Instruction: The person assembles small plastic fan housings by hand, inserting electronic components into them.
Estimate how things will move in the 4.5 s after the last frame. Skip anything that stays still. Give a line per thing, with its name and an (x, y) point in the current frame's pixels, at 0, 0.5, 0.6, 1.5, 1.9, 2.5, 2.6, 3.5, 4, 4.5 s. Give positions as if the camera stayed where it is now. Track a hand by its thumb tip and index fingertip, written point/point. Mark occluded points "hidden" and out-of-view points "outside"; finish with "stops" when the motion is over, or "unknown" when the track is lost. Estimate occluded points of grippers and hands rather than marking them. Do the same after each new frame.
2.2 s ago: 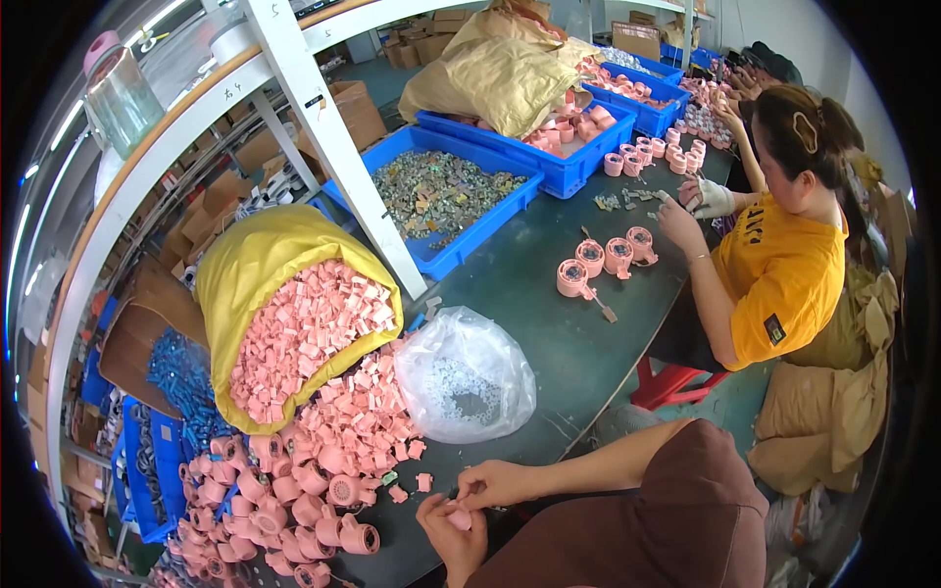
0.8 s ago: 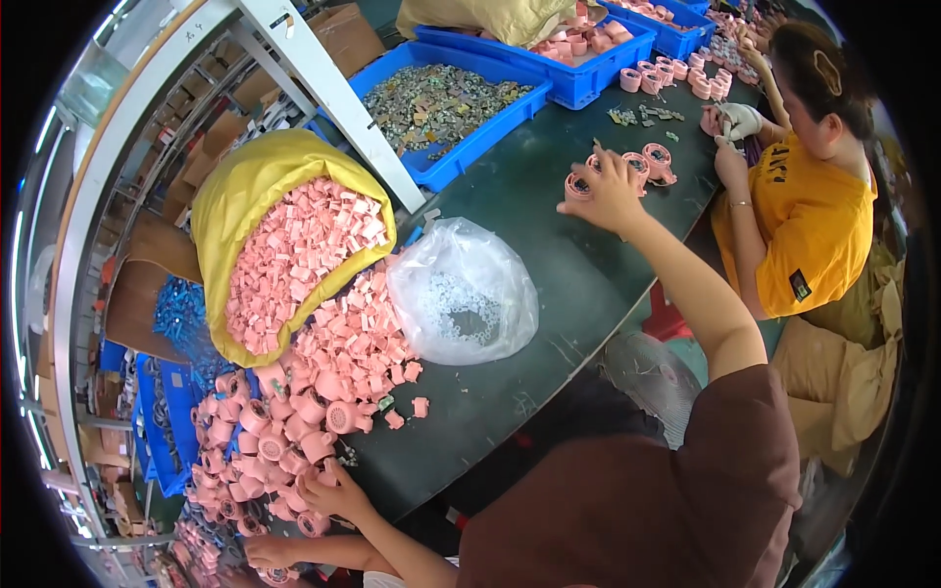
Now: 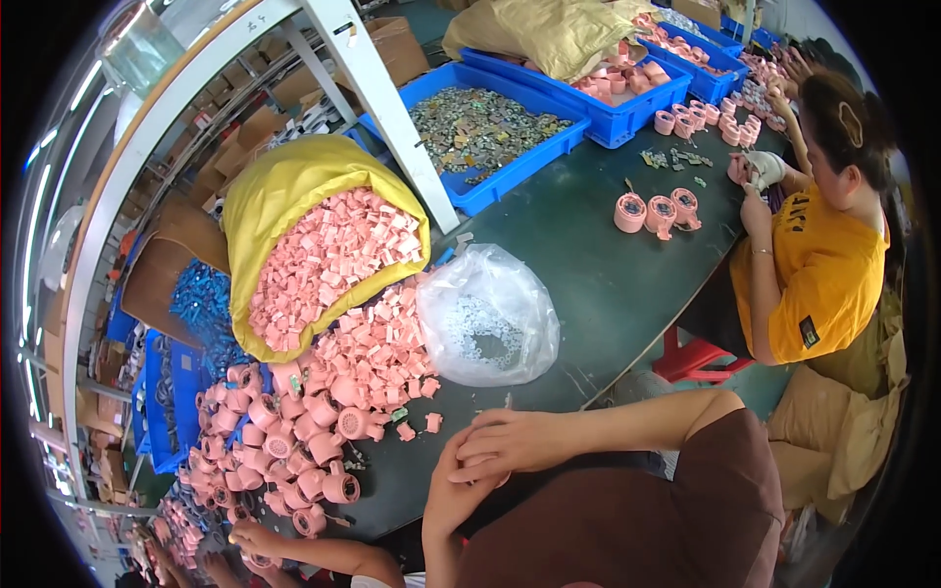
pink fan housing: (493, 470) (477, 462) (471, 464) (461, 456) (452, 470) (442, 469) (441, 470) (440, 459) (441, 457) (454, 459)
small pink plastic cover: (434, 422) (434, 422) (434, 422) (434, 422) (433, 421) hidden hidden (443, 447) (442, 450) hidden
left hand: (500, 470)/(473, 432) (486, 466)/(469, 445) (483, 465)/(468, 447) (464, 450)/(460, 444) (452, 460)/(447, 456) (432, 460)/(429, 457) (430, 459)/(427, 455) (440, 455)/(432, 438) (440, 460)/(439, 443) (458, 456)/(448, 447)
right hand: (496, 471)/(455, 472) (487, 451)/(483, 443) (484, 454)/(480, 447) (470, 443)/(469, 445) (451, 418)/(431, 417) (471, 427)/(456, 422) (478, 421)/(459, 419) (450, 453)/(436, 442) (454, 460)/(444, 444) (481, 408)/(476, 404)

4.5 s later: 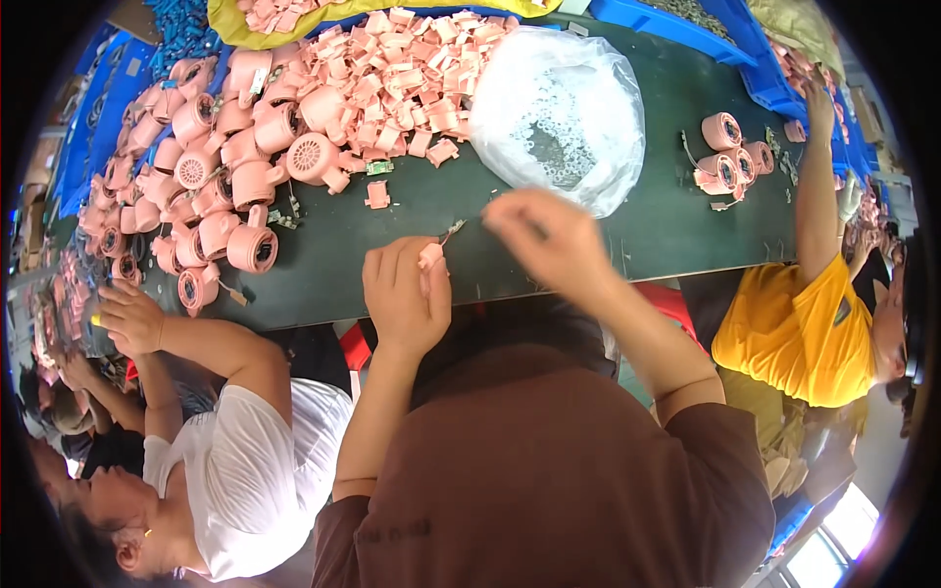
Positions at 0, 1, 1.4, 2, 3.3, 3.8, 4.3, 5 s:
pink fan housing: (431, 260) (454, 265) (454, 265) (451, 267) (229, 294) stops
pink fan housing: (716, 173) (716, 173) (716, 173) (716, 173) (581, 204) (443, 265) (444, 264) (441, 271)
left hand: (437, 260)/(431, 241) (466, 256)/(454, 237) (467, 254)/(447, 236) (465, 254)/(456, 244) (435, 257)/(414, 213) (459, 270)/(448, 241) (437, 249)/(438, 240) (428, 246)/(432, 243)
right hand: (504, 215)/(500, 205) (476, 248)/(466, 240) (464, 245)/(455, 234) (470, 239)/(457, 235) (617, 208)/(596, 179) (483, 198)/(454, 223) (469, 241)/(464, 233) (463, 162)/(451, 151)

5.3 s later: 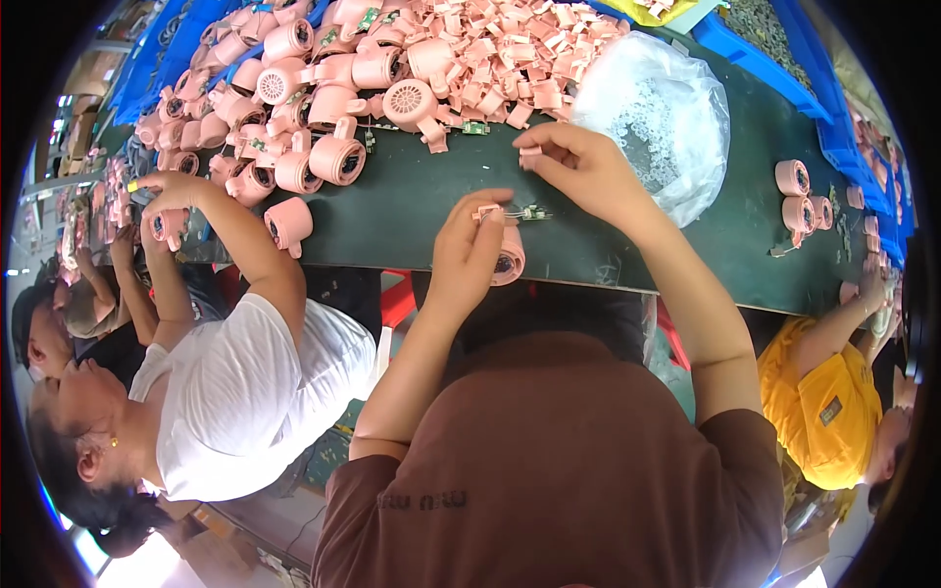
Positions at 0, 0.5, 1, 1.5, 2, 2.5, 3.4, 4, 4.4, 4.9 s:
pink fan housing: (501, 251) (515, 259) (516, 215) (521, 214) (521, 213) (528, 219) (512, 230) (509, 231) (505, 230) (200, 151)
small pink plastic cover: (529, 154) (545, 221) (528, 202) (529, 199) (522, 203) hidden hidden hidden hidden hidden
left hand: (496, 212)/(506, 207) (520, 221)/(531, 229) (504, 199)/(504, 188) (509, 205)/(514, 182) (517, 212)/(522, 192) (525, 225)/(527, 203) (524, 230)/(518, 206) (523, 225)/(512, 206) (519, 245)/(509, 198) (246, 135)/(229, 132)
right hand: (533, 161)/(522, 148) (548, 227)/(526, 201) (529, 217)/(516, 189) (530, 216)/(519, 187) (523, 225)/(527, 191) (632, 146)/(632, 140) (534, 221)/(521, 205) (532, 210)/(523, 203) (535, 207)/(519, 194) (698, 169)/(685, 161)

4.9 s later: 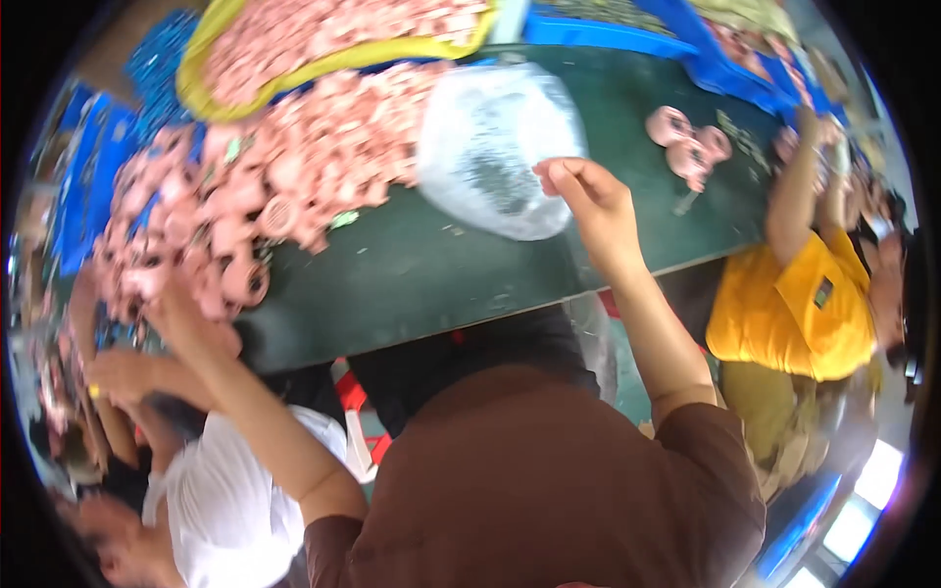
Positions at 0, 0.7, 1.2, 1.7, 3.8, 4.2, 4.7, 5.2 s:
pink fan housing: (669, 126) (623, 145) (418, 292) (394, 289) (390, 299) (391, 285) (400, 280) (404, 296)
left hand: (181, 259)/(167, 257) (377, 281)/(375, 261) (440, 307)/(428, 264) (415, 285)/(406, 265) (391, 280)/(392, 268) (399, 279)/(400, 256) (406, 283)/(408, 262) (414, 291)/(407, 277)
right hand: (567, 172)/(555, 170) (610, 172)/(635, 126) (440, 310)/(426, 224) (430, 267)/(429, 265) (431, 276)/(419, 255) (412, 282)/(402, 263) (415, 292)/(415, 263) (518, 172)/(519, 166)

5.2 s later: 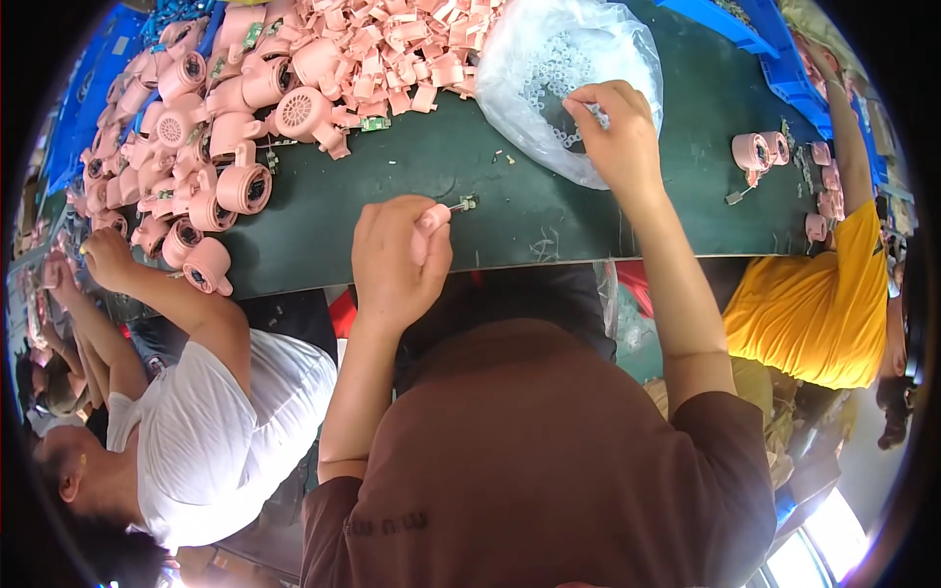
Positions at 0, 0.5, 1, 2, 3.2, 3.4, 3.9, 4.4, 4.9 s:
pink fan housing: (751, 153) (751, 153) (751, 153) (751, 153) (682, 145) (522, 230) (423, 243) (415, 236) (416, 244)
left hand: (434, 226)/(428, 208) (443, 229)/(440, 208) (444, 231)/(426, 204) (444, 240)/(424, 207) (364, 193)/(364, 161) (509, 255)/(482, 162) (440, 262)/(438, 209) (429, 234)/(421, 209) (421, 226)/(416, 214)
right hand: (569, 108)/(571, 102) (537, 136)/(534, 128) (451, 215)/(441, 211) (447, 205)/(434, 203) (656, 165)/(692, 122) (543, 244)/(507, 197) (488, 226)/(478, 210) (459, 218)/(457, 212) (438, 218)/(436, 211)

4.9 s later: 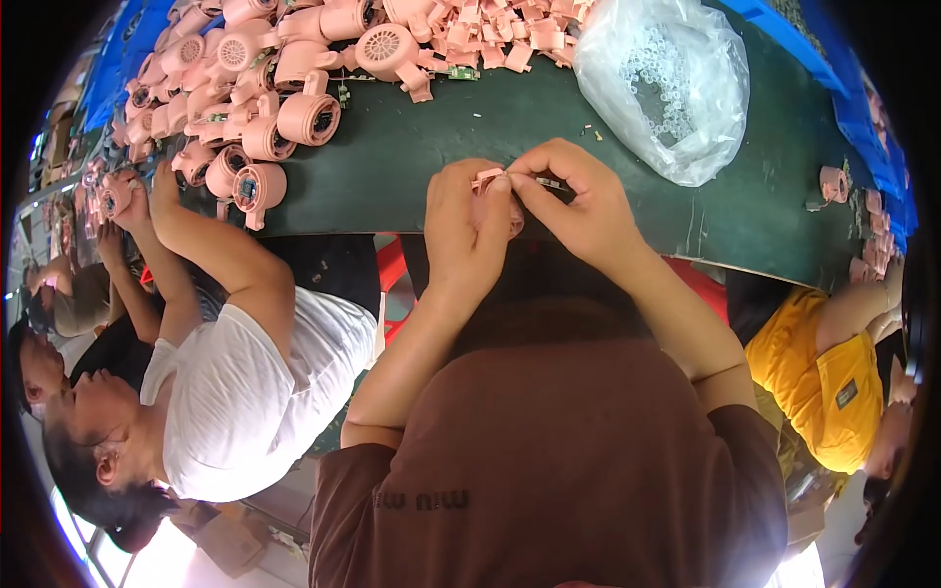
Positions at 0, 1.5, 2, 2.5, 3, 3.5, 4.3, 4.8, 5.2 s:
pink fan housing: (497, 203) (510, 185) (514, 184) (529, 184) (540, 200) (527, 207) (518, 204) (513, 207) (494, 195)
left hand: (500, 186)/(496, 173) (501, 174)/(503, 153) (502, 189)/(511, 160) (510, 194)/(517, 168) (530, 197)/(530, 178) (527, 202)/(530, 182) (526, 204)/(509, 173) (523, 200)/(516, 180) (482, 219)/(470, 165)
right hand: (521, 181)/(520, 174) (529, 192)/(521, 169) (515, 198)/(512, 166) (517, 204)/(520, 175) (665, 105)/(663, 98) (605, 161)/(592, 149) (530, 192)/(521, 183) (536, 183)/(520, 172) (550, 201)/(542, 177)

